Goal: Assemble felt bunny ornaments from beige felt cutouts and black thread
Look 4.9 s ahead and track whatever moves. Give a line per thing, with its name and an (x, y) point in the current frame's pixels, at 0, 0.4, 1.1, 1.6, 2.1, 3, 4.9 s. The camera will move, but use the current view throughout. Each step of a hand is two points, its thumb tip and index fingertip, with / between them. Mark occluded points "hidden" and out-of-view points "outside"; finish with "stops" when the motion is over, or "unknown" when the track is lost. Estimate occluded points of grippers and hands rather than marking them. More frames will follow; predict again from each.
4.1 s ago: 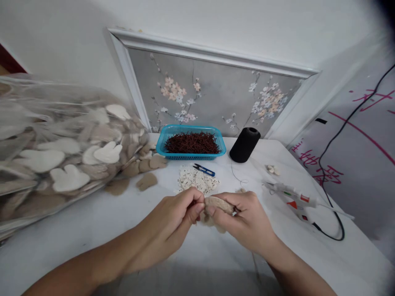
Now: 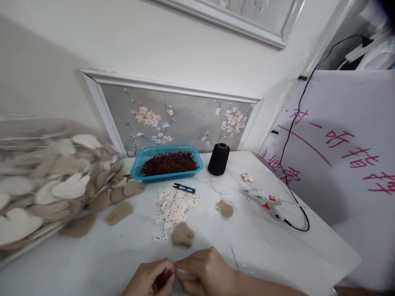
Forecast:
beige felt bunny ornament: (184, 275) (185, 273) (195, 270) (174, 278) (152, 291) (163, 281) (138, 223)
left hand: (177, 277)/(169, 288) (172, 275)/(173, 283) (153, 283)/(154, 294) (149, 282)/(160, 268) (138, 279)/(146, 271) (140, 274)/(145, 273) unknown
right hand: (184, 281)/(183, 281) (180, 281)/(176, 272) (194, 272)/(200, 285) (172, 269)/(164, 263) (143, 280)/(138, 291) (155, 269)/(143, 270) (146, 210)/(148, 209)

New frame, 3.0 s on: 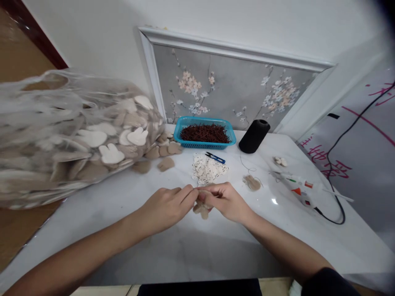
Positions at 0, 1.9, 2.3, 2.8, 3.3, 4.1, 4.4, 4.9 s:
beige felt bunny ornament: (203, 205) (178, 169) (212, 162) (184, 173) (185, 178) (186, 185) (196, 186) (211, 158)
white hot glue gun: (301, 185) (301, 185) (301, 185) (301, 185) (312, 185) (311, 188) stops
right hand: (200, 195)/(189, 195) (184, 161)/(184, 161) (220, 162)/(220, 158) (293, 193)/(301, 200) (308, 192)/(312, 204) (308, 198)/(318, 202) (303, 216)/(316, 219) (212, 170)/(211, 160)

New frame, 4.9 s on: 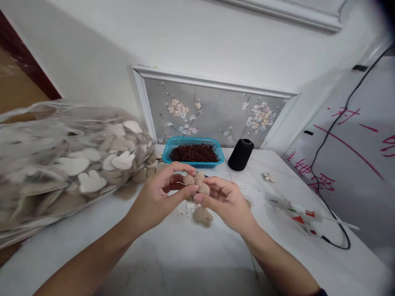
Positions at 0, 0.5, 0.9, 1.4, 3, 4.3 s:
beige felt bunny ornament: (196, 186) (196, 183) (196, 183) (199, 185) (201, 204) (222, 229)
left hand: (196, 188)/(192, 174) (192, 182)/(190, 173) (195, 182)/(191, 174) (193, 184)/(192, 174) (182, 213)/(196, 204) (224, 237)/(222, 224)
right hand: (196, 199)/(197, 188) (204, 190)/(199, 180) (205, 189)/(201, 179) (204, 191)/(203, 183) (213, 212)/(215, 200) (303, 218)/(314, 223)

